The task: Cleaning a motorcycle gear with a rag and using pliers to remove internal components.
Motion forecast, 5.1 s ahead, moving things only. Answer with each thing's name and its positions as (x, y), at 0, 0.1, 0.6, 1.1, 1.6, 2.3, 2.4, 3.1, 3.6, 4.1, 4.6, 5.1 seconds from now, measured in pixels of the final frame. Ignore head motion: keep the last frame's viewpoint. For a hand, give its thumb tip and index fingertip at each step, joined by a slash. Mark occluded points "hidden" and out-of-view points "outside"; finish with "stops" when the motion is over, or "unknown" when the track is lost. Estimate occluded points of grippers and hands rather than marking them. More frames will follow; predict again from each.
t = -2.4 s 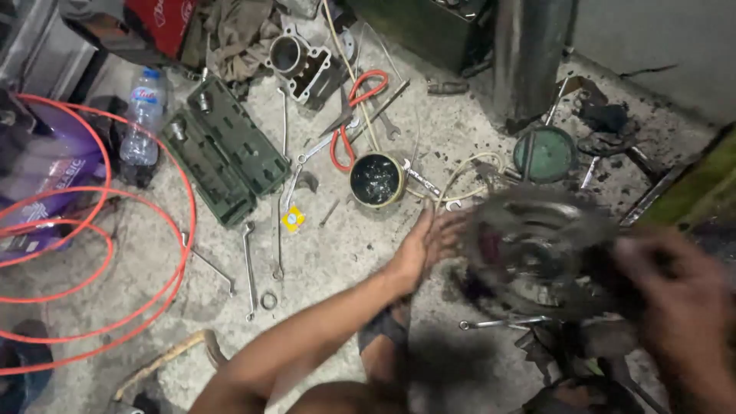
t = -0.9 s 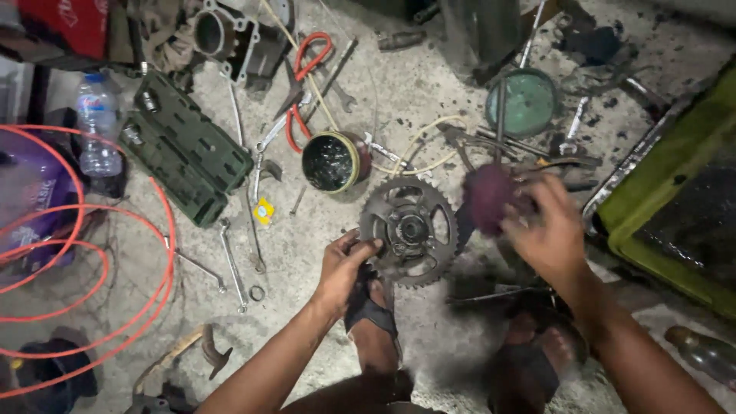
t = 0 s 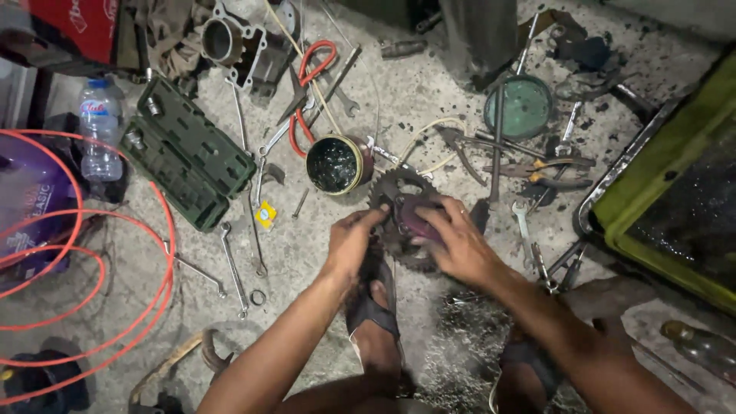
toothed metal sprocket with hub: (405, 219) (406, 221) (404, 217) (401, 220) (396, 217) (403, 221) (399, 217) (402, 225) (397, 216) (405, 219) (398, 216) (353, 192)
purple rag: (419, 216) (427, 223) (403, 244) (389, 256) (407, 238) (441, 209) (411, 233) (448, 225) (418, 227) (455, 201) (497, 223) (458, 225)
left hand: (386, 209)/(378, 215) (381, 207)/(375, 215) (376, 206)/(374, 218) (369, 209)/(365, 223) (371, 207)/(368, 224) (371, 201)/(368, 220) (371, 200)/(370, 219) (368, 203)/(366, 217) (371, 200)/(367, 213) (378, 211)/(369, 217) (371, 216)/(363, 225) (320, 200)/(308, 212)
right hand: (426, 239)/(417, 213) (448, 238)/(428, 222) (440, 263)/(410, 250) (420, 272)/(393, 260) (443, 257)/(420, 247) (449, 228)/(442, 219) (436, 246)/(427, 238) (454, 237)/(449, 230) (443, 251)/(433, 233) (461, 228)/(454, 213) (509, 219)/(506, 205) (465, 242)/(478, 223)

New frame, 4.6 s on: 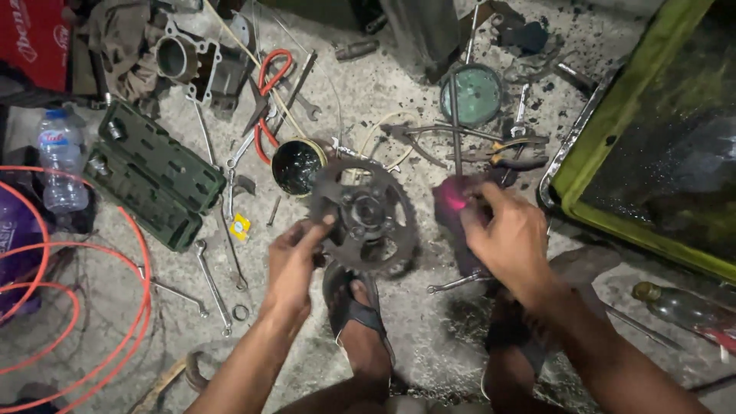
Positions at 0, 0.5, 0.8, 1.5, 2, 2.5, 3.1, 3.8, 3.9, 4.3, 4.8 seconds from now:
toothed metal sprocket with hub: (363, 216) (312, 196) (316, 199) (396, 217) (394, 211) (395, 215) (379, 211) (380, 207) stops
purple rag: (460, 213) (430, 219) (420, 213) (431, 190) stops
black-handled screwdriver: hidden hidden hidden hidden hidden (503, 262) (452, 267) (426, 237) (421, 234) (450, 229) (509, 213)
left hand: (336, 218)/(330, 229) (278, 207)/(268, 220) (282, 207)/(273, 223) (373, 229)/(366, 232) (372, 222)/(371, 222) (363, 228)/(375, 229) (336, 212)/(353, 217) (335, 210)/(356, 214) stops
right hand: (470, 208)/(467, 194) (437, 235)/(448, 216) (408, 228)/(411, 212) (486, 236)/(494, 214) (538, 256)/(558, 243) (489, 270)/(488, 243) (450, 293)/(438, 239) (431, 252)/(421, 220) (430, 253)/(422, 223) (452, 232)/(439, 223) (511, 247)/(521, 217)

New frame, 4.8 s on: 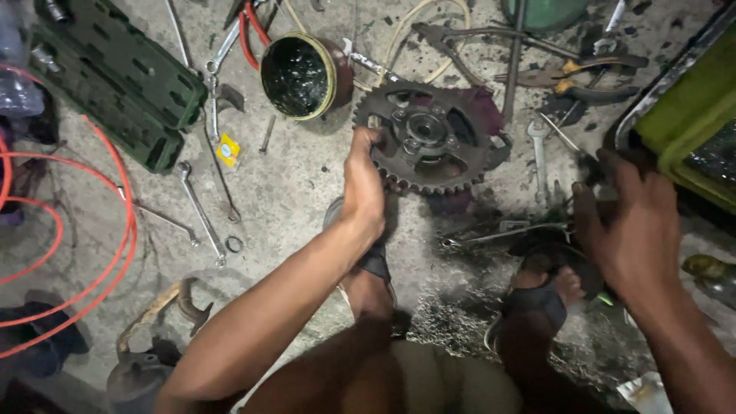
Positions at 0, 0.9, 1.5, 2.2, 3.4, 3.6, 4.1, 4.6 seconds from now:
toothed metal sprocket with hub: (422, 136) (443, 154) (447, 164) (452, 141) (449, 113) (455, 113) stops
green-handled pliers: hidden hidden (604, 266) (612, 229) (517, 141) (514, 137) (512, 137) (513, 146)
left hand: (366, 136)/(390, 141) (416, 159)/(407, 122) (434, 182)/(407, 146) (432, 171)/(408, 130) (441, 139)/(414, 85) (449, 137)/(423, 88) (444, 134)/(414, 83) (440, 137)/(417, 88)
right hand: (582, 196)/(604, 159) (615, 313)/(632, 277) (611, 305)/(630, 272) (654, 271)/(635, 244) (538, 177)/(532, 112) (538, 177)/(533, 105) (527, 186)/(523, 118) (533, 195)/(522, 147)

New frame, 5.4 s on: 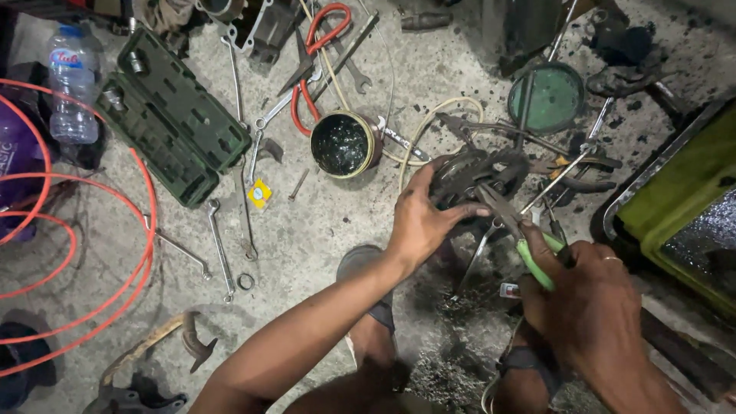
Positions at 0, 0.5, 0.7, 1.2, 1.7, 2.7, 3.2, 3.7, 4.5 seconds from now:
toothed metal sprocket with hub: (477, 182) (489, 184) (494, 184) (498, 179) (510, 185) (505, 183) (497, 186) (499, 183) (489, 183)
green-handled pliers: (517, 228) (537, 228) (541, 229) (542, 222) (546, 222) (534, 208) (535, 203) (523, 205) (523, 195)
left hand: (437, 183)/(451, 160) (506, 215)/(470, 163) (516, 215)/(460, 167) (484, 180)/(470, 152) (500, 165)/(482, 150) (488, 145)/(473, 154) (480, 142)/(473, 147) (473, 138)/(470, 156) (461, 138)/(466, 151)
right hand: (532, 283)/(531, 243) (557, 283)/(546, 221) (556, 272)/(555, 211) (549, 256)/(570, 252) (559, 253)/(559, 237) (547, 241)/(558, 232) (559, 234)/(557, 214) (530, 246)/(540, 228) (546, 230)/(545, 208)

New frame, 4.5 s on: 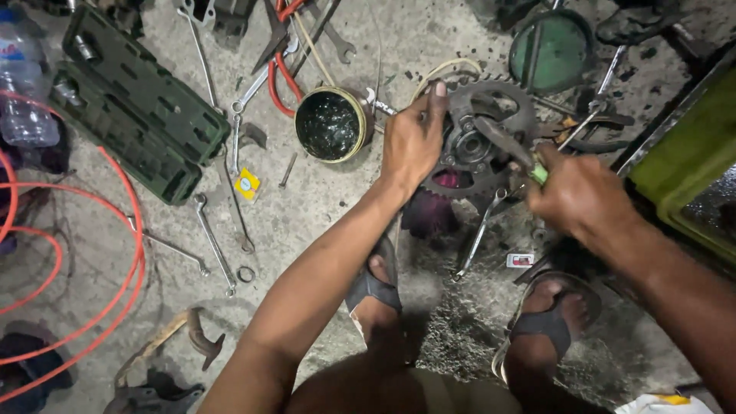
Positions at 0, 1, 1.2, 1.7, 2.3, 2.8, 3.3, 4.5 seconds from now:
toothed metal sprocket with hub: (477, 143) (476, 127) stops
green-handled pliers: (515, 152) (530, 125) (520, 125) (519, 123) (509, 134) (516, 138) (514, 123) (532, 273)
left hand: (443, 94)/(451, 109) (436, 79)/(435, 88) (430, 81)/(439, 85) (432, 80)/(441, 90) (428, 85)/(436, 93) (433, 88)/(436, 89) (430, 84)/(439, 113) (440, 51)/(433, 65)
right hand: (542, 187)/(540, 164) (574, 169)/(575, 125) (574, 163)/(568, 115) (551, 161)/(555, 145) (520, 168)/(534, 171) (527, 181)/(548, 187) (537, 166)/(541, 151) (658, 299)/(679, 288)

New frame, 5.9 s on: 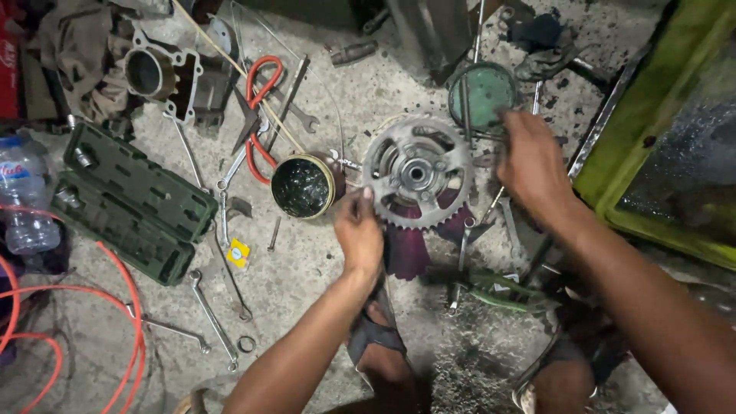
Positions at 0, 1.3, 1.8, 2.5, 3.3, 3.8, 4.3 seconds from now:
toothed metal sprocket with hub: (417, 171) (442, 186) (442, 186) (403, 203) (388, 195) (392, 197) (378, 196)
black T-handle socket wrench: hidden hidden hidden outside hidden hidden (496, 178)
left hand: (368, 195)/(374, 200) (536, 243)/(521, 237) (485, 240)/(481, 240) (397, 189)/(388, 164) (363, 167)/(361, 155) (351, 176)/(360, 155) (380, 242)/(323, 198)
right hand: (503, 152)/(498, 121) (497, 178)/(515, 161) (437, 195)/(447, 183) (498, 308)/(500, 302) (723, 349)/outside unknown

